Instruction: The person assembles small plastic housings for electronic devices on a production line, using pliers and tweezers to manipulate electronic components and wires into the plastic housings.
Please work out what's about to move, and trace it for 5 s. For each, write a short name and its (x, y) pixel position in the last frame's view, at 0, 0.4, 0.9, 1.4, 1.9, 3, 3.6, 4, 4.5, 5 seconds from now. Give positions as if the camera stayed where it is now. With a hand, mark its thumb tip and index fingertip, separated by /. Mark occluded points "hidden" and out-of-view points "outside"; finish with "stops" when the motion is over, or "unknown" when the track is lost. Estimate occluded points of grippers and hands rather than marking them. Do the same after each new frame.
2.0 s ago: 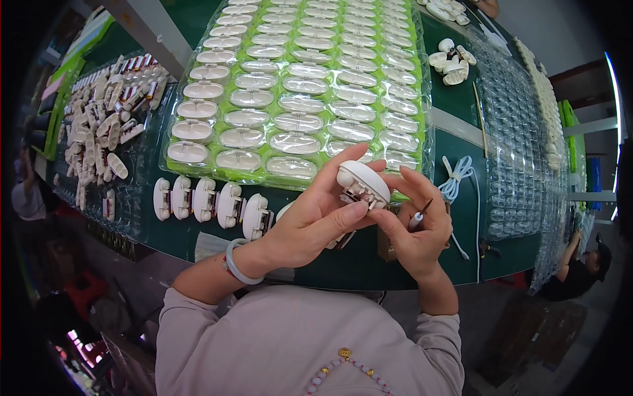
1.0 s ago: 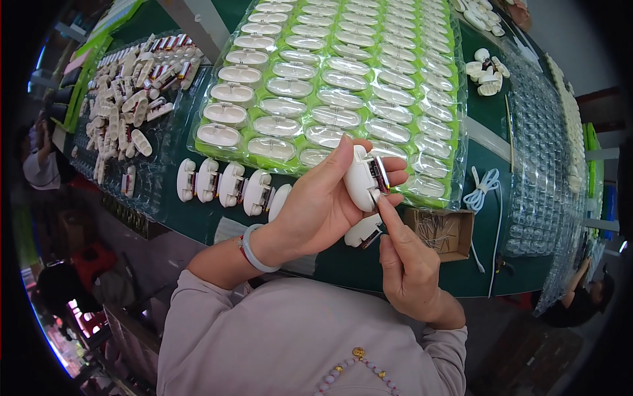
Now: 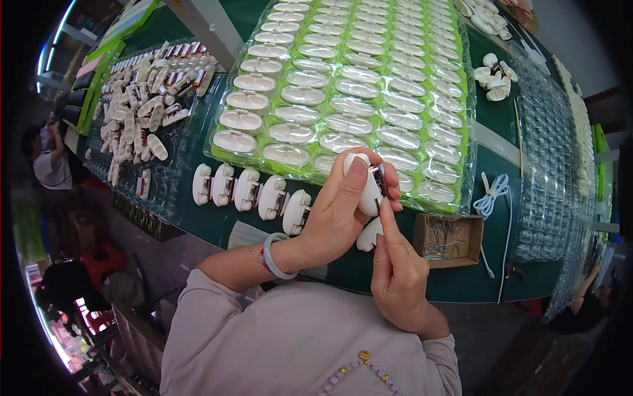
small screwdriver with white handle: (380, 216) (430, 235) (434, 228) (511, 242) (497, 240) (410, 241) (385, 232) (373, 241) (388, 227) (397, 252)
white oval housing with battery: (367, 185) (178, 167) (266, 220) (327, 250) stops
white oval housing with battery: hidden hidden hidden hidden (497, 82) (371, 204) (371, 199) (370, 206) (363, 213) (361, 196)
left hand: (352, 158)/(380, 161) (129, 159)/(170, 120) (335, 257)/(350, 253) (413, 118)/(428, 95) (482, 106)/(486, 83) (348, 156)/(392, 162) (363, 165)/(384, 149) (355, 155)/(395, 154) (362, 165)/(394, 175) (350, 160)/(379, 141)
right hand: (378, 243)/(387, 201) (416, 255)/(426, 222) (432, 240)/(436, 209) (503, 244)/(513, 227) (494, 239)/(500, 230) (402, 247)/(406, 219) (377, 246)/(383, 212) (368, 251)/(371, 219) (382, 243)/(388, 210) (372, 252)/(393, 212)

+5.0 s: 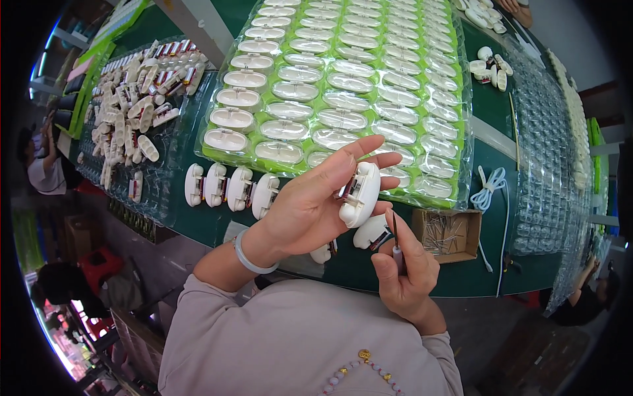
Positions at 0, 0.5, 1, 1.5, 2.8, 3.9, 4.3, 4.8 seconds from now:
small screwdriver with white handle: (398, 251) (442, 237) (452, 213) (377, 246) (340, 217) (461, 250) (475, 251) (479, 255)
white oval housing with battery: (360, 194) (378, 200) (314, 154) (328, 178) (324, 177) (337, 190) (381, 257) (400, 232)
left hand: (349, 158)/(378, 138) (360, 172)/(392, 167) (297, 123)/(356, 115) (307, 139)/(349, 159) (284, 145)/(334, 153) (307, 148)/(358, 169) (390, 273)/(407, 238) (382, 253)/(414, 234)
right hand: (372, 251)/(392, 210) (403, 223)/(448, 197) (427, 211)/(453, 185) (369, 257)/(371, 215) (339, 241)/(344, 204) (453, 261)/(454, 229) (466, 259)/(466, 233) (474, 261)/(472, 239)

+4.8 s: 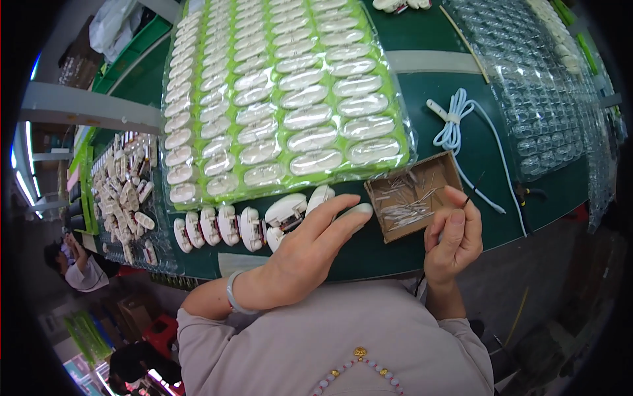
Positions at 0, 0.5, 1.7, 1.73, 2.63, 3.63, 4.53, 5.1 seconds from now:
small screwdriver with white handle: (464, 205) (468, 226) (448, 229) (430, 235) (333, 229) (387, 205) (308, 223) (306, 221)
white oval housing with battery: hidden outside (285, 150) (277, 153) (299, 173) (316, 223) (296, 180) (295, 181)
left hand: (344, 241)/(363, 212) (409, 13)/outside (233, 132)/(271, 126) (230, 137)/(265, 130) (253, 162)/(294, 135) (310, 219)/(330, 192) (225, 162)/(268, 140) (230, 162)/(270, 140)
right hand: (458, 215)/(449, 189) (486, 214)/(473, 195) (461, 208)/(451, 182) (441, 213)/(431, 184) (333, 239)/(319, 202) (357, 201)/(386, 154) (320, 245)/(297, 207) (324, 245)/(297, 204)

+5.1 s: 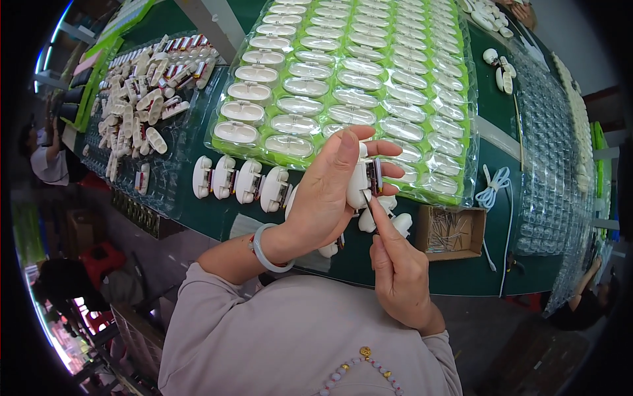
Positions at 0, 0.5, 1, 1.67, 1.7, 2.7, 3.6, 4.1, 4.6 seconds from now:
small screwdriver with white handle: (373, 218) (370, 214) (368, 215) (379, 223) (378, 224) (479, 247) (468, 249) (470, 239) (466, 245)
white oval housing with battery: (363, 176) (361, 171) (357, 176) (116, 112) (123, 108) (136, 125) (136, 125) (140, 124) (319, 259)
left hand: (341, 130)/(375, 130) (335, 141)/(372, 141) (338, 163)/(362, 143) (99, 100)/(107, 90) (102, 98)/(107, 90) (398, 254)/(410, 215) (330, 177)/(304, 141) (154, 124)/(130, 120) (315, 274)/(332, 240)
right hand: (374, 246)/(378, 199) (370, 244)/(372, 201) (369, 234)/(374, 199) (379, 240)/(377, 204) (380, 240)/(377, 203) (476, 254)/(476, 226) (483, 233)/(487, 210) (484, 221)/(487, 200) (482, 227)/(483, 201)

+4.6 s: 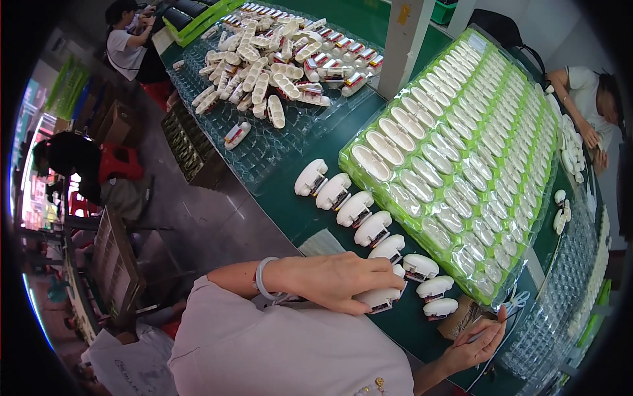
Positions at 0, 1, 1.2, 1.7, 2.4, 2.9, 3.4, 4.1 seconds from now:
small screwdriver with white handle: (478, 335) (491, 347) (490, 340) (492, 340) (482, 326) (489, 316) (490, 314) (460, 318)
white oval housing with battery: (378, 297) (420, 320) stops
white oval housing with battery: hidden (562, 197) (564, 203) (570, 230) (469, 292) (466, 285) (459, 295) (460, 261)
left hand: (368, 308)/(399, 287) (555, 201)/(566, 182) (551, 197)/(557, 184) (573, 238)/(569, 230) (469, 250)/(488, 270) (472, 292)/(478, 272) (451, 317)/(475, 286) (465, 233)/(477, 239)
right hand: (497, 325)/(505, 308) (490, 349)/(498, 333) (489, 343)/(495, 327) (488, 343)/(501, 327) (448, 309)/(498, 301) (471, 298)/(507, 292) (472, 304)/(500, 288) (454, 323)/(469, 294)

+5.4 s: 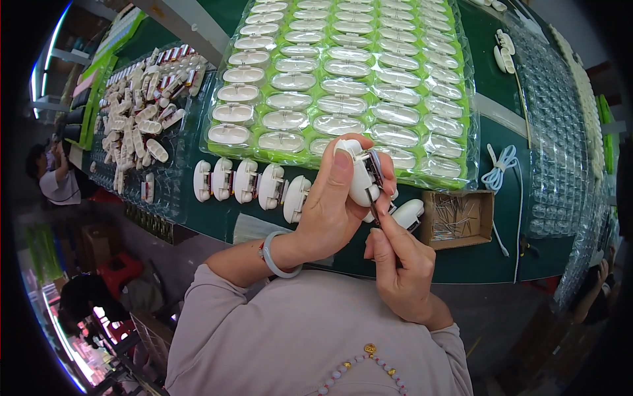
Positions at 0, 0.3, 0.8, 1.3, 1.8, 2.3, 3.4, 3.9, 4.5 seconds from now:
small screwdriver with white handle: (376, 218) (369, 226) (471, 202) (498, 224) (496, 223) (486, 220) (402, 234) (419, 234) (461, 233)
white oval housing with battery: (359, 173) (258, 119) (380, 224) (373, 239) stops
white oval housing with battery: (503, 59) (503, 59) (503, 59) (506, 63) (496, 63) (413, 176) (372, 179) (383, 193) (370, 203)
left hand: (334, 149)/(369, 141) (216, 124)/(259, 96) (399, 233)/(419, 210) (515, 61)/(477, 38) (507, 63)/(502, 67) (425, 225)/(451, 152) (359, 148)/(401, 139) (352, 149)/(381, 171) (381, 212)/(397, 188)
right hand: (374, 235)/(378, 203) (375, 241)/(378, 208) (465, 212)/(472, 184) (493, 229)/(494, 207) (490, 230)/(489, 208) (476, 234)/(472, 208) (396, 243)/(395, 212) (371, 238)/(425, 194) (435, 227)/(469, 199)

